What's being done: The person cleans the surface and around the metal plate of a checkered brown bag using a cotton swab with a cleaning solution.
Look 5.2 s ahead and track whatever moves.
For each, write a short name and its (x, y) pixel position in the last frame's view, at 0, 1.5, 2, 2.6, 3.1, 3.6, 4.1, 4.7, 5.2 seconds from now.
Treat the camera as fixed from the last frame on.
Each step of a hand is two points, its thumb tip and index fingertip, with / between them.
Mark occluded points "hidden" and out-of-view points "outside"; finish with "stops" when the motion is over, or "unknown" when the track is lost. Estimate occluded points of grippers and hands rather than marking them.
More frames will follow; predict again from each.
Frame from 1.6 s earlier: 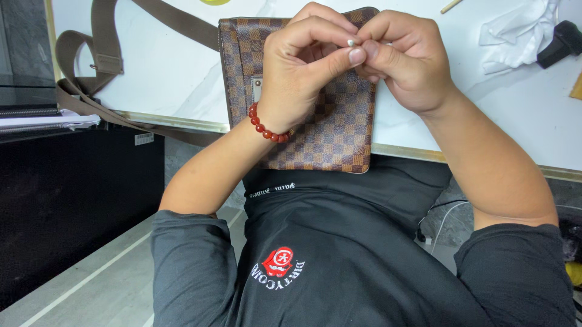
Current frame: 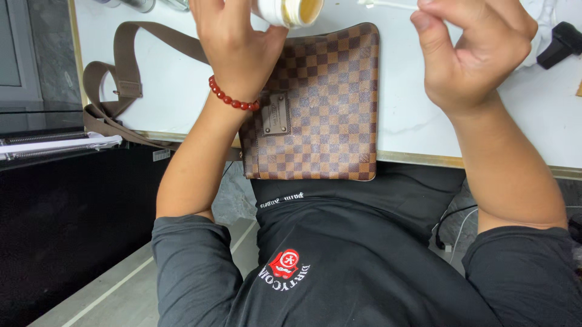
brown checkered shoulder bag: (314, 104) (314, 104) (314, 104) (314, 104) (325, 96) stops
white cotton swab: (393, 5) (347, 49) (374, 24) (328, 71) (327, 67) (341, 61) (340, 63) (334, 76) (327, 91)
white jar of cleaning cream: (284, 7) (293, 38) hidden hidden hidden hidden hidden hidden hidden
left hand: (281, 5)/outside (304, 42)/(279, 4) unknown
right hand: (424, 4)/(426, 6) (374, 55)/(379, 56) (409, 31)/(409, 28) (350, 70)/(351, 72) (351, 67)/(348, 71) (369, 65)/(369, 69) (372, 69)/(368, 70) (354, 79)/(353, 78) (351, 83)/(352, 80)

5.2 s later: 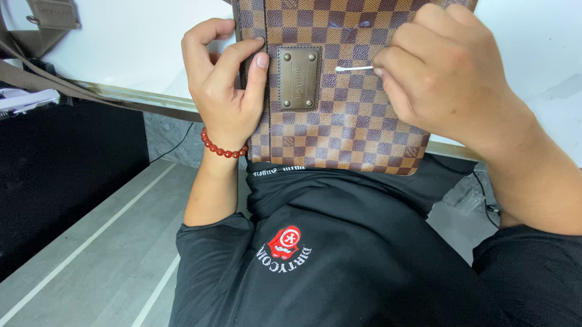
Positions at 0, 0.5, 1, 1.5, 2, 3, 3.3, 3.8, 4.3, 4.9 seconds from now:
white cotton swab: (357, 68) (363, 69) (370, 54) (361, 59) (351, 54) (345, 51) (355, 37) (359, 42) (378, 43) (369, 36)
left hand: (262, 56)/(257, 43) (265, 55)/(260, 44) (265, 56)/(260, 46) (265, 55)/(258, 43) (265, 54)/(260, 42) (267, 59)/(261, 45) (271, 59)/(263, 43) stops
right hand: (392, 61)/(396, 59) (412, 68)/(405, 63) (398, 67)/(396, 61) (384, 79)/(375, 66) (375, 76)/(365, 63) (371, 73)/(367, 66) (380, 71)/(375, 56) (382, 73)/(377, 53) (409, 62)/(401, 52) (394, 64)/(390, 50)

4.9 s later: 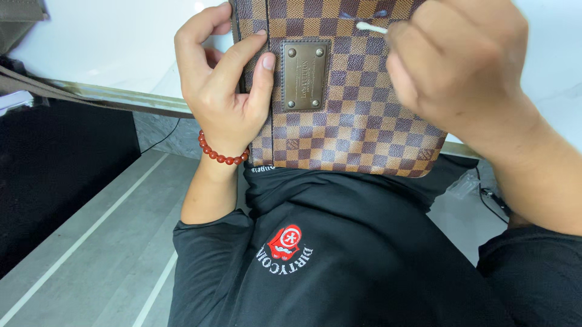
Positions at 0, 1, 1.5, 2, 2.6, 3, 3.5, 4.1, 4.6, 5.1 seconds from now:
white cotton swab: (375, 28) (366, 43) (367, 41) (372, 31) (349, 47) (352, 34) (346, 40) (347, 36) (344, 50) (339, 75)
right hand: (401, 59)/(397, 44) (384, 69)/(387, 56) (393, 65)/(395, 59) (395, 65)/(394, 59) (382, 61)/(374, 48) (373, 38)/(381, 40) (378, 43)/(376, 40) (355, 45)/(368, 49) (366, 76)/(367, 69) (364, 96)/(367, 87)

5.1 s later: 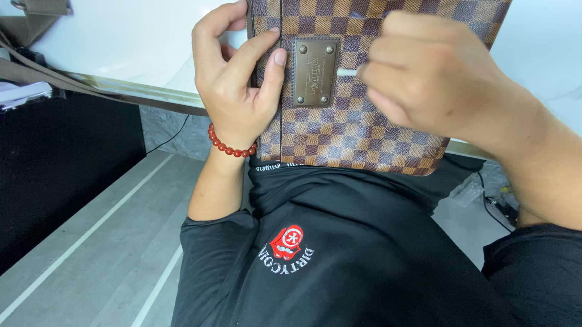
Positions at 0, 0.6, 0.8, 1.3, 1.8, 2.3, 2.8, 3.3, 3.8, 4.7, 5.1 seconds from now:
white cotton swab: (349, 73) (368, 53) (402, 37) (391, 32) (389, 37) (385, 57) (404, 31) (404, 21) (404, 12) (397, 27) (406, 36)
right hand: (374, 94)/(377, 84) (395, 90)/(401, 82) (425, 51)/(430, 45) (407, 63)/(417, 63) (407, 55)/(416, 59) (407, 65)/(418, 64) (432, 46)/(439, 47) (437, 37)/(446, 39) (425, 47)/(432, 52) (420, 47)/(434, 54) (437, 42)/(449, 50)

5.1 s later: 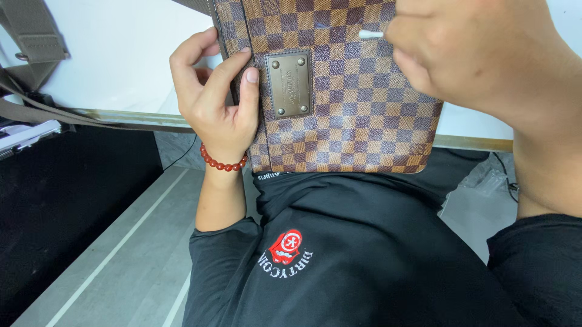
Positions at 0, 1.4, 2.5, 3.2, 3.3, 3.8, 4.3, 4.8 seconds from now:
white cotton swab: (374, 35) (386, 28) (354, 6) (360, 12) (350, 43) (336, 40) (331, 23) (334, 9)
right hand: (405, 36)/(418, 41) (403, 31)/(419, 33) (379, 43)/(384, 44) (379, 43)/(393, 46) (377, 43)/(391, 44) (365, 46)/(371, 44) (346, 59)/(362, 57) (341, 59)/(356, 56)

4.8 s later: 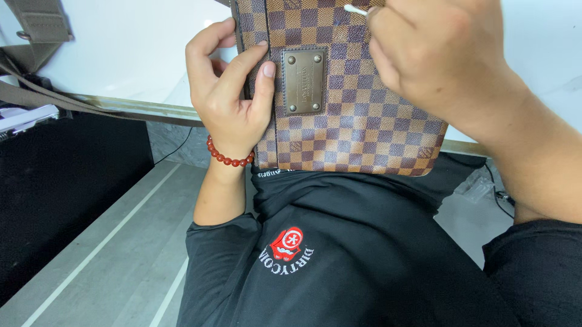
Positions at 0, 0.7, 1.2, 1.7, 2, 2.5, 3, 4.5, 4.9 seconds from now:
brown checkered shoulder bag: (346, 64) (346, 63) (348, 64) (349, 65) (348, 66) (347, 67) (348, 66) (350, 71) (356, 76)
white cotton swab: (357, 11) (348, 13) (355, 19) (341, 62) (342, 60) (344, 50) (337, 86) (398, 50) (408, 20)
left hand: (268, 62)/(261, 46) (268, 63)/(260, 45) (269, 62)/(261, 47) (271, 63)/(262, 47) (270, 62)/(261, 47) (270, 64)/(262, 49) (269, 62)/(260, 47) (278, 102)/(239, 47) (255, 111)/(234, 36)
right hand: (360, 61)/(376, 58) (364, 53)/(375, 53) (373, 59)/(376, 53) (370, 70)/(379, 67) (372, 70)/(378, 64) (365, 78)/(375, 80) (362, 92)/(372, 92) (425, 42)/(431, 36) (427, 32)/(435, 35)

